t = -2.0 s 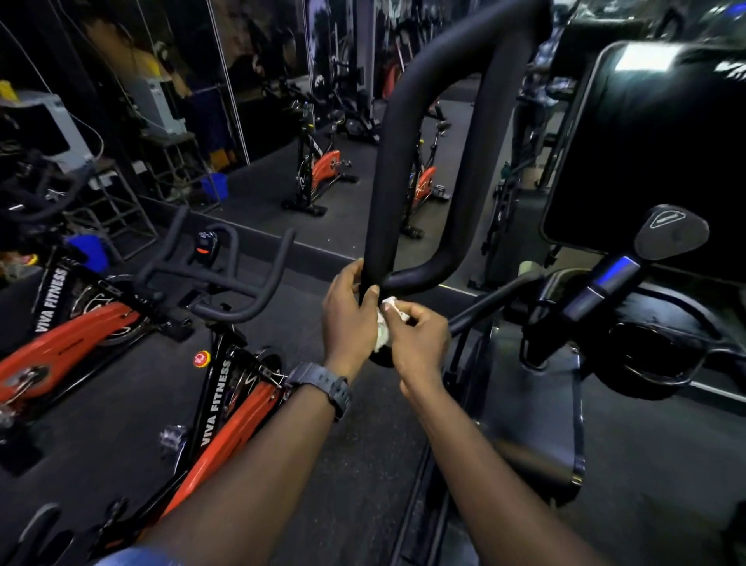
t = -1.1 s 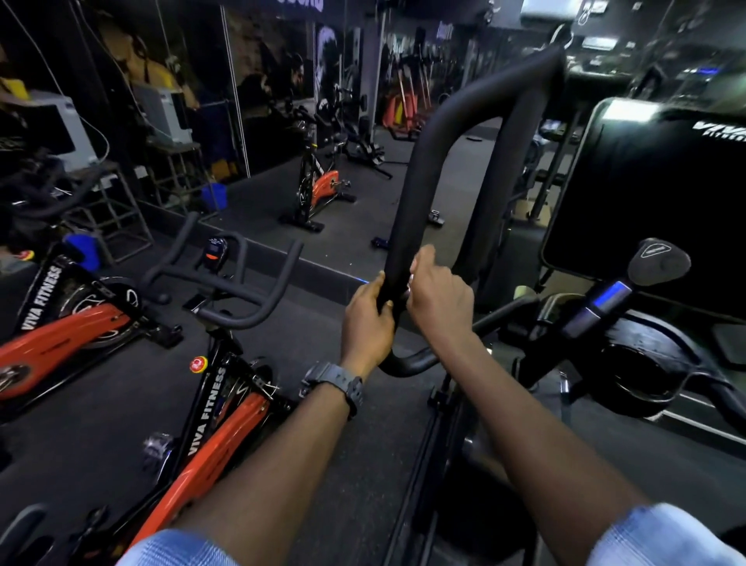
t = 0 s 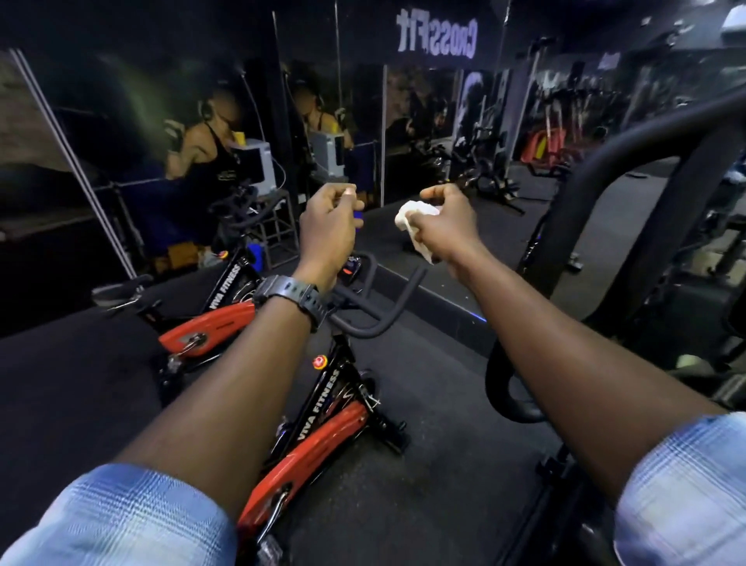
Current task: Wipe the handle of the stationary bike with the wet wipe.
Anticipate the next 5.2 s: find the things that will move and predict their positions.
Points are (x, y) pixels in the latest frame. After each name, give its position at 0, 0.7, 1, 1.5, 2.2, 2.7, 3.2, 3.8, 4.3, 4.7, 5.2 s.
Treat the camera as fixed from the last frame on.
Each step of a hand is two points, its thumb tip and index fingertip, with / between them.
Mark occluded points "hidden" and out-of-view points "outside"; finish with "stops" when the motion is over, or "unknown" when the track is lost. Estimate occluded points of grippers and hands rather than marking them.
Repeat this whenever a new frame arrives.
white wet wipe: (415, 219) (396, 325) (362, 332) (339, 317) (333, 312) (328, 311) (344, 329) (337, 336) (340, 336) (350, 340) (385, 323)
left hand: (348, 190)/(360, 192) (345, 301)/(356, 304) (332, 297)/(340, 304) (303, 294)/(311, 299) (324, 299)/(332, 307) (322, 293)/(333, 298) (333, 288)/(349, 296) (351, 291)/(361, 303) (350, 287)/(361, 303) (364, 290)/(374, 303) (369, 299)/(376, 312)
right hand: (410, 214)/(421, 195) (393, 324)/(401, 312) (361, 319)/(363, 314) (335, 310)/(343, 313) (328, 322)/(328, 312) (326, 312)/(335, 318) (348, 332)/(346, 327) (340, 330)/(348, 329) (341, 332)/(350, 322) (354, 334)/(358, 325) (388, 324)/(387, 320)

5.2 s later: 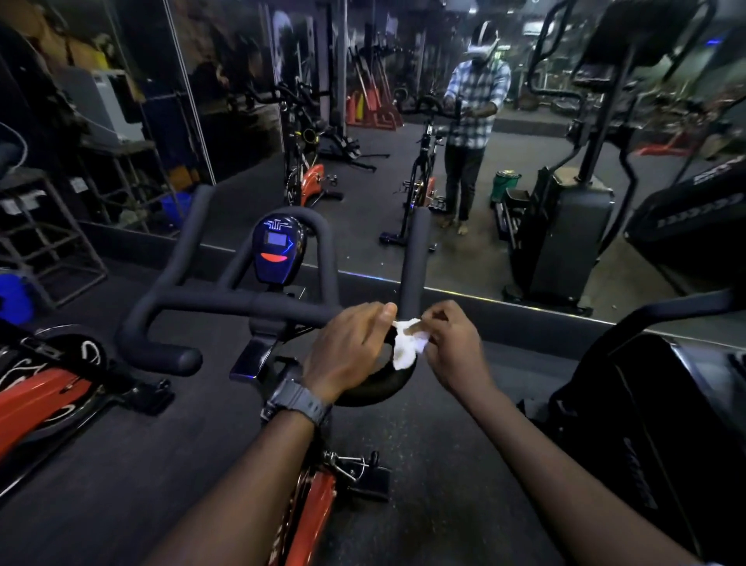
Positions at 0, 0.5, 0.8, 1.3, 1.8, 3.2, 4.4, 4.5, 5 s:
white wet wipe: (408, 342) (401, 331) (402, 308) (392, 329) hidden (339, 304) (417, 225) (411, 237) (409, 289)
left hand: (388, 302)/(389, 325) (389, 305)/(392, 318) (388, 305)/(393, 316) (383, 300)/(389, 313) (369, 292)/(379, 304) (301, 318)/(298, 307) (362, 309)/(357, 314) (364, 310)/(358, 314) (398, 292)/(393, 302)
right hand: (418, 342)/(412, 334) (401, 334)/(408, 333) (409, 309)/(409, 304) (404, 338)/(394, 331) (389, 330)/(376, 322) (351, 302)/(334, 296) (433, 225)/(421, 224) (426, 242)/(412, 243) (429, 300)/(411, 300)

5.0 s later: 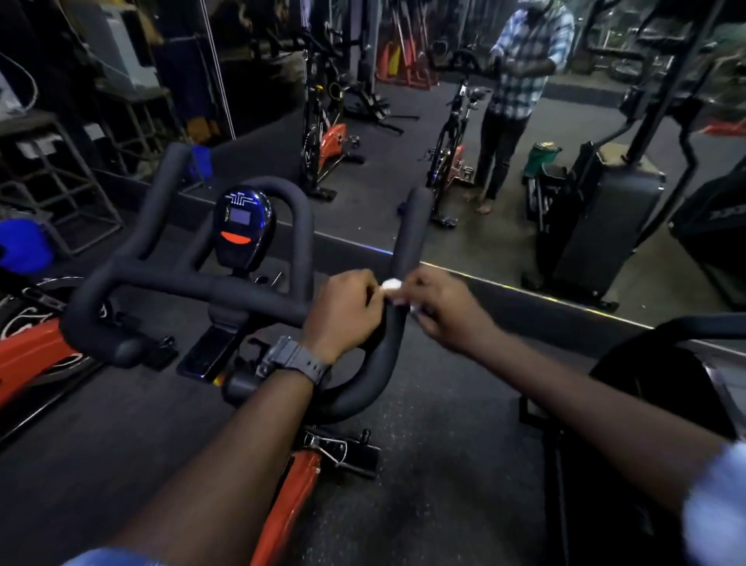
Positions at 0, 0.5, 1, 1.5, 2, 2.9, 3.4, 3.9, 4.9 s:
white wet wipe: (393, 288) (420, 214) (407, 313) hidden hidden (406, 201) (391, 254) (250, 296) (230, 294)
left hand: (381, 289)/(374, 300) (386, 286)/(384, 282) (386, 282)/(385, 269) (386, 288)/(383, 281) (365, 336)/(370, 318) (373, 304)/(377, 294) (293, 297)/(305, 277) (251, 310)/(237, 287) (202, 292)/(204, 278)
right hand: (415, 304)/(394, 300) (432, 222)/(419, 206) (390, 316)/(373, 316) (369, 356)/(357, 349) (243, 412)/(238, 400) (419, 202)/(406, 199) (401, 273)/(387, 266) (249, 311)/(247, 304) (238, 312)/(229, 302)

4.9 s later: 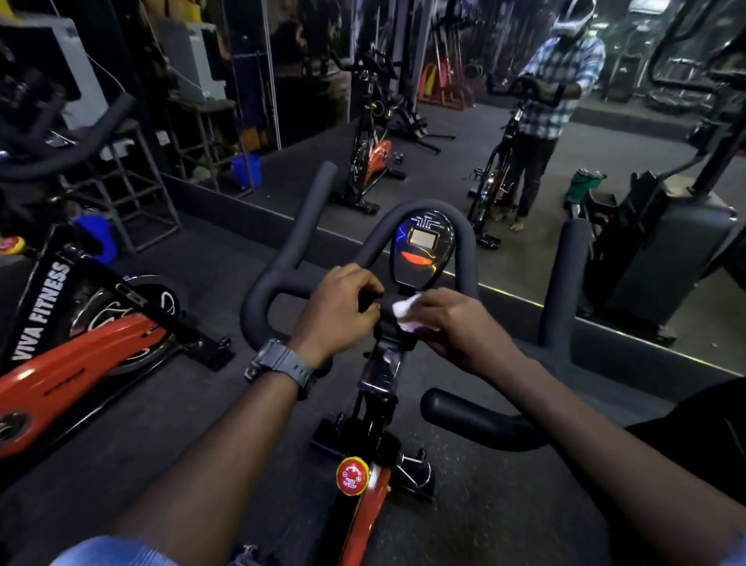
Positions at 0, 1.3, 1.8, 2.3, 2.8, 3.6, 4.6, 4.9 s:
white wet wipe: (407, 312) hidden hidden (346, 248) (381, 211) (455, 210) (462, 292) (473, 302)
left hand: (371, 307)/(377, 293) (306, 273)/(320, 254) (224, 252)/(260, 250) (287, 240)/(310, 252) (310, 226)/(335, 232) (400, 170)/(423, 194) (404, 202)/(416, 197) (405, 199)/(413, 198)
right hand: (415, 330)/(404, 319) (343, 304)/(337, 301) (280, 287)/(274, 285) (356, 249)/(356, 240) (380, 216)/(384, 199) (460, 225)/(462, 226) (468, 307)/(456, 294) (468, 292)/(459, 297)

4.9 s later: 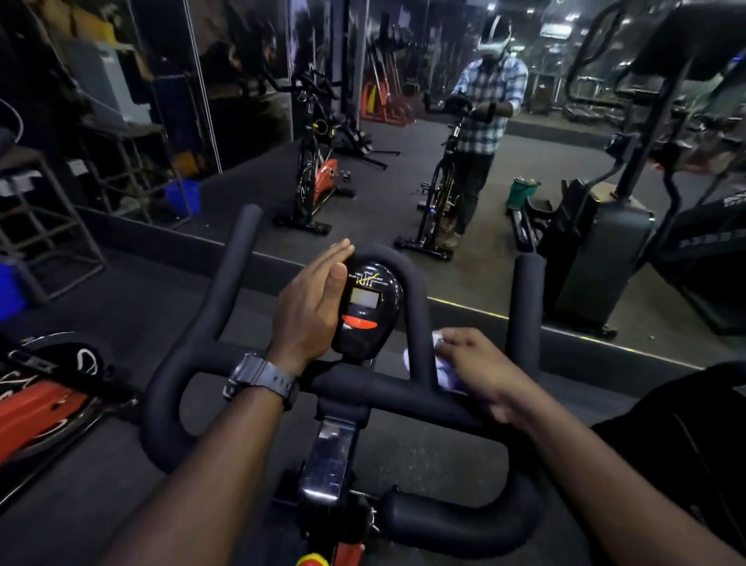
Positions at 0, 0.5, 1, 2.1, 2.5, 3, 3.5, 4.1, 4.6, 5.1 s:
white wet wipe: (429, 361) (403, 325) (406, 372) (330, 295) (411, 252) (386, 407) (320, 441) (346, 342) (365, 267) (343, 355)
left hand: (335, 257)/(350, 245) (337, 259)/(348, 246) (338, 259)/(349, 246) (215, 282)/(255, 265) (234, 281)/(276, 273) (263, 281)/(308, 285) (259, 278)/(308, 293) (230, 309)/(266, 317) (233, 316)/(273, 315) (235, 320)/(276, 318)
right hand: (423, 348)/(413, 358) (415, 325)/(401, 336) (433, 386)/(406, 388) (307, 284)/(321, 294) (411, 264)/(412, 281) (382, 424)/(371, 417) (325, 451)/(321, 464) (259, 366)/(247, 340) (365, 271)/(363, 263) (337, 369)/(336, 359)

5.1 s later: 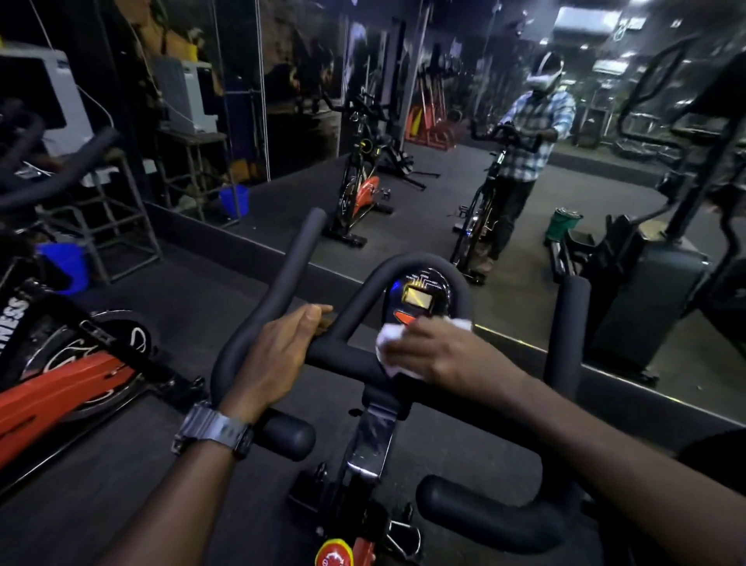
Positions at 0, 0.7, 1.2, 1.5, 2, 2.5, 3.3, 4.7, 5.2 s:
white wet wipe: (395, 347) (435, 352) (389, 285) (382, 305) (405, 351) (432, 272) (272, 339) (229, 346) (212, 422)
left hand: (311, 302)/(337, 308) (312, 302)/(335, 307) (306, 300)/(330, 307) (298, 304)/(321, 308) (298, 304)/(325, 307) (297, 300)/(325, 308) (210, 286)/(261, 298) (176, 307)/(226, 314) (106, 358)/(189, 335)
right hand: (391, 357)/(387, 350) (466, 271)/(398, 302) (414, 290)/(386, 274) (388, 329)/(376, 321) (414, 373)/(407, 360) (445, 287)/(435, 275) (278, 345)/(265, 336) (233, 328)/(222, 324) (226, 417)/(214, 422)

